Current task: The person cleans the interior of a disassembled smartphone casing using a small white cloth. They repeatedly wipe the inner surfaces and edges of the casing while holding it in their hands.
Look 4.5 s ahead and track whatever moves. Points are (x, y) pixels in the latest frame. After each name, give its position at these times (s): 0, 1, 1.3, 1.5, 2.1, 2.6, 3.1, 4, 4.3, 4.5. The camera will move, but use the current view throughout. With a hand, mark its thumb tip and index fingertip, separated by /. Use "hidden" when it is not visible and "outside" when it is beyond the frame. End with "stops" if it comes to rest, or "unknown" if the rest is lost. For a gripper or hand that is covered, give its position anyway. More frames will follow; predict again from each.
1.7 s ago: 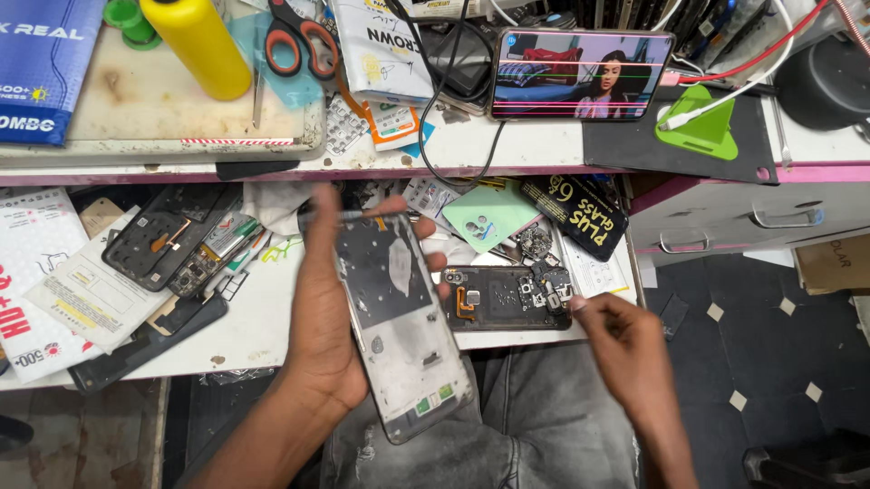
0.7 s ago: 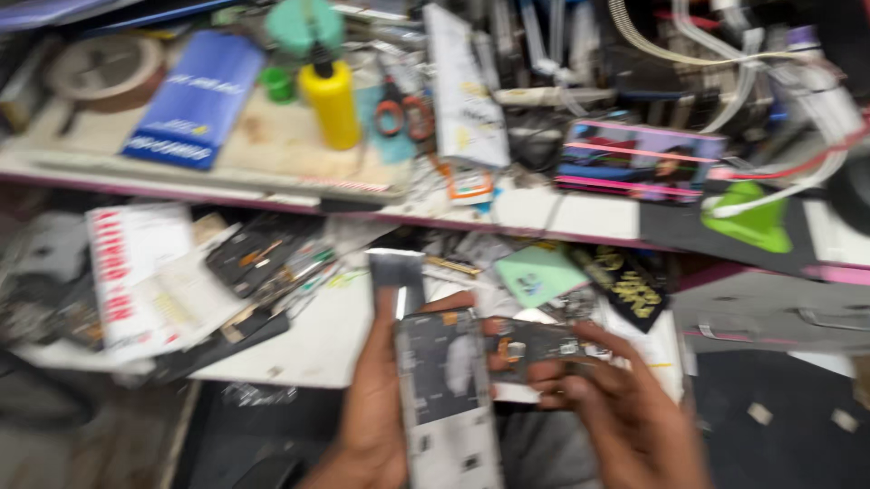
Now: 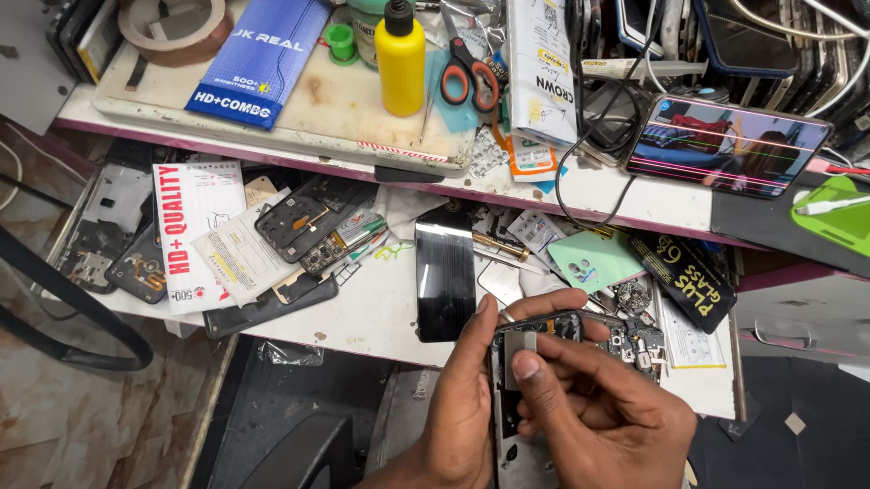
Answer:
smartphone casing frame: (533, 414) (531, 401) (530, 367) (524, 370) (530, 402) (525, 415) (527, 428) (539, 433) (542, 440) (542, 446)
small flat whitish metal blade: (519, 356) (521, 351) (506, 361) (501, 364) (513, 353) (514, 354) (514, 356) (543, 361) stops
left hand: (476, 296)/(575, 303) (487, 301)/(571, 297) (476, 299)/(559, 289) (467, 296)/(551, 286) (472, 297)/(567, 287) (479, 297)/(576, 290) (496, 305)/(601, 313) (507, 308)/(608, 314) (513, 312)/(614, 327) (507, 313)/(581, 371)
right hand: (531, 361)/(542, 343) (530, 360)/(540, 338) (522, 355)/(527, 337) (515, 357)/(522, 338) (527, 354)/(533, 330) (530, 355)/(537, 330) (530, 363)/(532, 336) (562, 358)/(572, 334) (562, 361)/(564, 334) (560, 365)/(559, 339)

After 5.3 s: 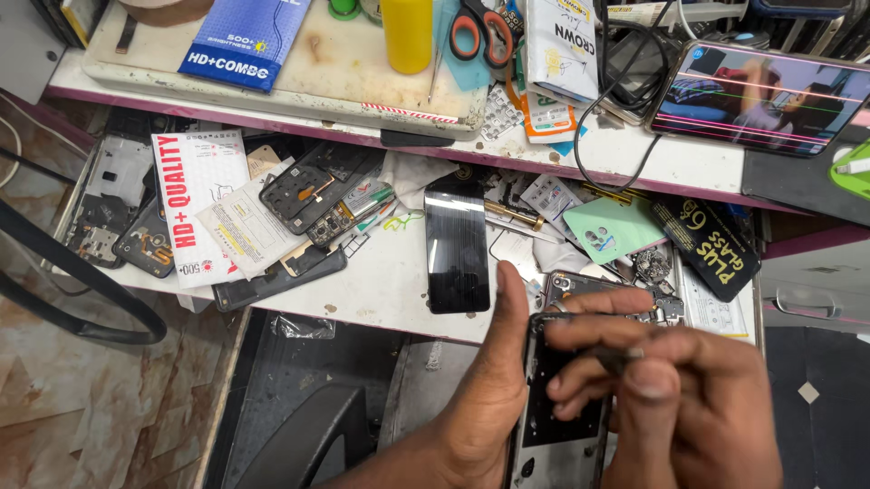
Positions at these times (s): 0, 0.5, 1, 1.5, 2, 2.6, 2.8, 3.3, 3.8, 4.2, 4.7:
smartphone casing frame: (564, 414) (574, 388) (614, 404) (607, 407) (619, 400) (596, 378) (546, 376) (539, 364) (534, 380) (547, 403) (546, 408)
small flat whitish metal blade: (618, 357) (538, 411) (537, 454) (521, 448) (537, 435) (594, 382) (615, 362) (627, 352) (546, 344) (556, 344) (558, 345)
left hand: (498, 267)/(617, 318) (491, 283)/(634, 339) (509, 291)/(655, 359) (500, 302)/(648, 365) (511, 294)/(695, 357) (506, 280)/(665, 332) (478, 275)/(622, 309) (492, 268)/(586, 291) (494, 277)/(599, 307) (504, 284)/(614, 311) (512, 285)/(617, 312)
right hand: (640, 344)/(622, 353) (600, 358)/(569, 327) (589, 361)/(556, 340) (557, 360)/(534, 344) (544, 366)/(532, 355) (598, 386)/(598, 370) (653, 370)/(630, 331) (653, 347)/(631, 329) (559, 350)/(578, 323) (572, 346)/(584, 325) (574, 348)/(585, 323)

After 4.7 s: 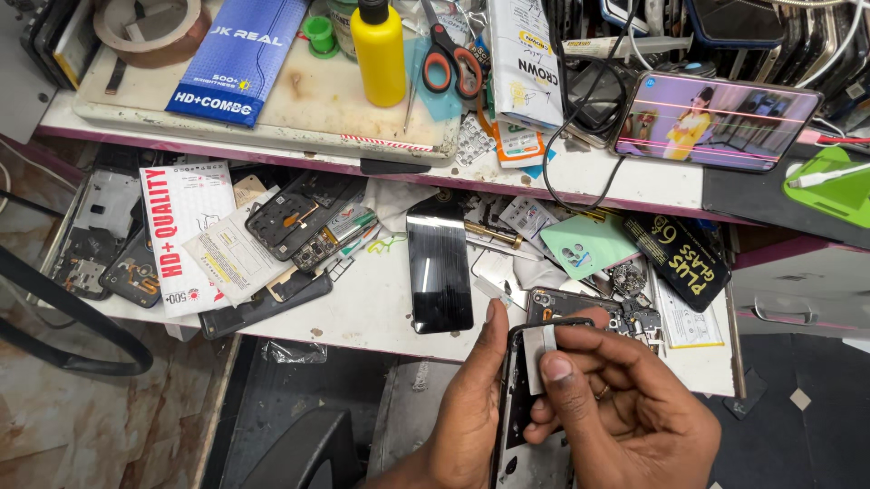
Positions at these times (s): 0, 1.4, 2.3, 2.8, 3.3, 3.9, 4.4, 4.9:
smartphone casing frame: (530, 418) (544, 381) (534, 386) (533, 404) (531, 401) (580, 380) (646, 397) (632, 406)
small flat whitish metal blade: (540, 357) hidden (565, 363) (605, 348) hidden hidden hidden (626, 352)
left hand: (492, 301)/(593, 323) (516, 324)/(550, 309) (489, 308)/(548, 309) (475, 290)/(569, 313) (471, 292)/(565, 309) (518, 270)/(622, 299) (585, 271)/(706, 312) (588, 277)/(697, 317)
right hand: (554, 359)/(565, 335) (566, 338)/(570, 312) (557, 375)/(591, 353) (600, 359)/(600, 324) (625, 368)/(617, 362) (826, 354)/(838, 349) (826, 397)/(861, 384) (655, 350)/(672, 337)

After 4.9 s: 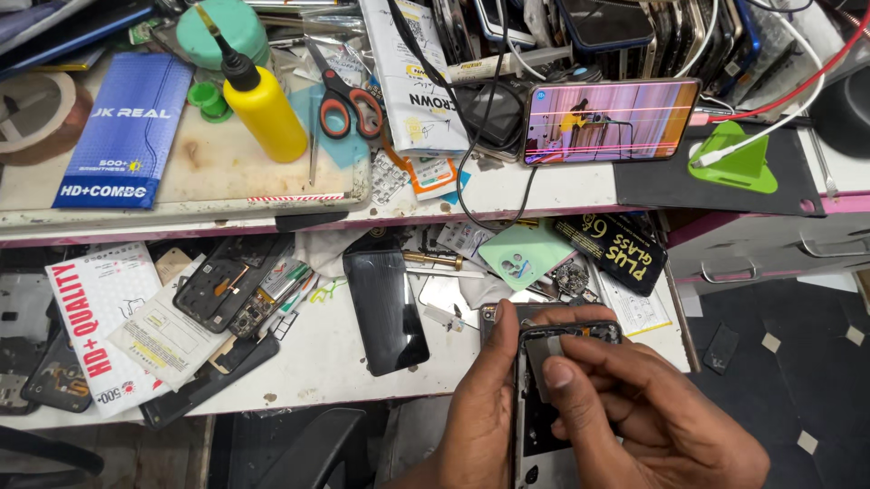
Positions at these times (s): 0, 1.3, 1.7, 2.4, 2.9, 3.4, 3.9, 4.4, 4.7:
smartphone casing frame: (551, 421) (560, 439) (559, 439) (567, 440) (561, 440) (555, 442) (557, 438) (558, 395) (565, 376)
small flat whitish metal blade: (544, 364) (550, 353) (560, 353) (557, 348) (563, 351) (548, 355) (566, 352) (574, 357) hidden
left hand: (492, 300)/(600, 319) (512, 313)/(585, 319) (519, 319)/(586, 326) (519, 326)/(580, 332) (519, 322)/(586, 328) (517, 322)/(579, 327) (524, 319)/(588, 323) (531, 336)/(577, 325) (523, 334)/(575, 317)
right hand: (567, 359)/(584, 341) (575, 351)/(573, 321) (583, 346)/(591, 323) (582, 345)/(576, 323) (584, 345)/(589, 319) (564, 359)/(572, 345) (586, 345)/(594, 326) (591, 351)/(590, 333) (573, 362)/(600, 335)

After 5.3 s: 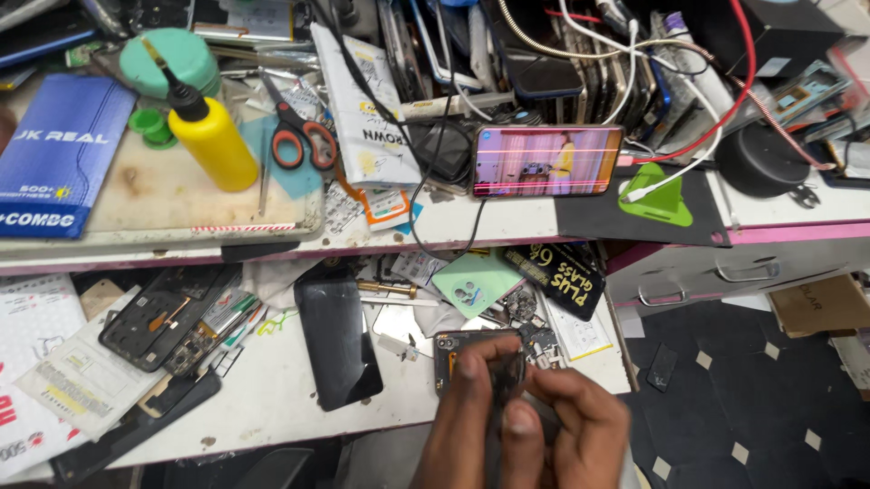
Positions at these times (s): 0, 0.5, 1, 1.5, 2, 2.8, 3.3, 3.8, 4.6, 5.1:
smartphone casing frame: (503, 414) (495, 432) (501, 436) (503, 440) (501, 445) (505, 435) (506, 440) (505, 441) (508, 425) (505, 436)
small flat whitish metal blade: hidden hidden (691, 348) (607, 373) (520, 398) (540, 386) (529, 386) (528, 399) (506, 411) (505, 405)
left hand: (469, 362)/(509, 350) (435, 328)/(530, 341) (441, 329)/(545, 347) (444, 333)/(546, 347) (448, 339)/(540, 354) (445, 339)/(534, 353) (452, 346)/(539, 355) (453, 347)/(537, 355) (452, 357)/(533, 344) (448, 353)/(537, 343)
right hand: (521, 405)/(556, 376) (632, 367)/(638, 356) (705, 345)/(691, 358) (652, 388)/(662, 381) (541, 397)/(556, 381) (550, 398)/(558, 381) (535, 395)/(545, 370) (544, 395)/(558, 381) (519, 409)/(533, 384) (522, 408)/(529, 367)

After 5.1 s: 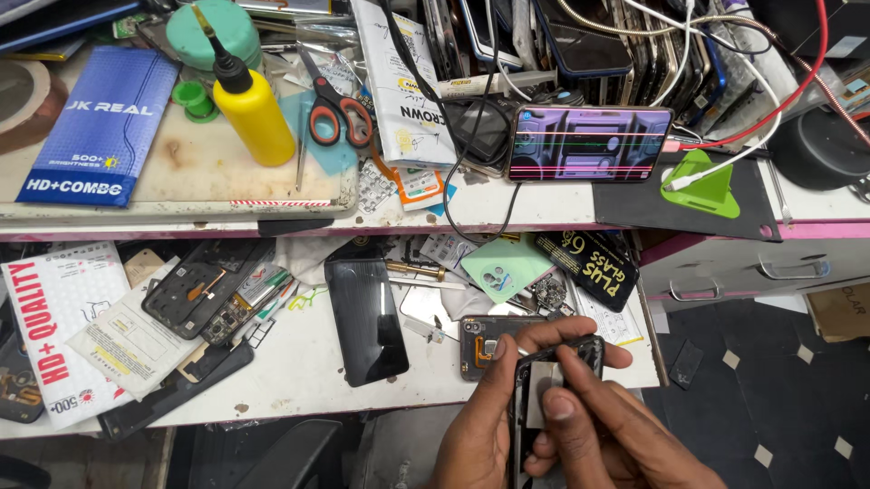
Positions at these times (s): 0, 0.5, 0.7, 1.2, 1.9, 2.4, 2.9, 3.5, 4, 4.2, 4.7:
smartphone casing frame: (546, 421) (549, 431) (550, 431) (550, 431) (545, 447) stops
small flat whitish metal blade: (542, 391) (544, 390) (546, 392) (548, 392) (550, 385) (548, 388) (550, 387) (565, 386) (553, 392) (566, 386) (579, 397)
left hand: (490, 334)/(582, 330) (497, 334)/(588, 336) (497, 330)/(593, 335) (496, 332)/(592, 334) (508, 337)/(604, 355) (496, 327)/(613, 367) (507, 334)/(608, 366) (511, 335)/(607, 364) (511, 338)/(608, 366) (513, 340)/(608, 363) (519, 340)/(607, 360)
right hand: (561, 395)/(569, 355) (562, 387)/(572, 349) (572, 385)/(579, 368) (574, 387)/(580, 368) (572, 381)/(577, 355) (575, 378)/(567, 356) (577, 383)/(573, 359) (594, 380)/(591, 362) (578, 383)/(573, 364) (598, 378)/(590, 362) (611, 383)/(599, 368)

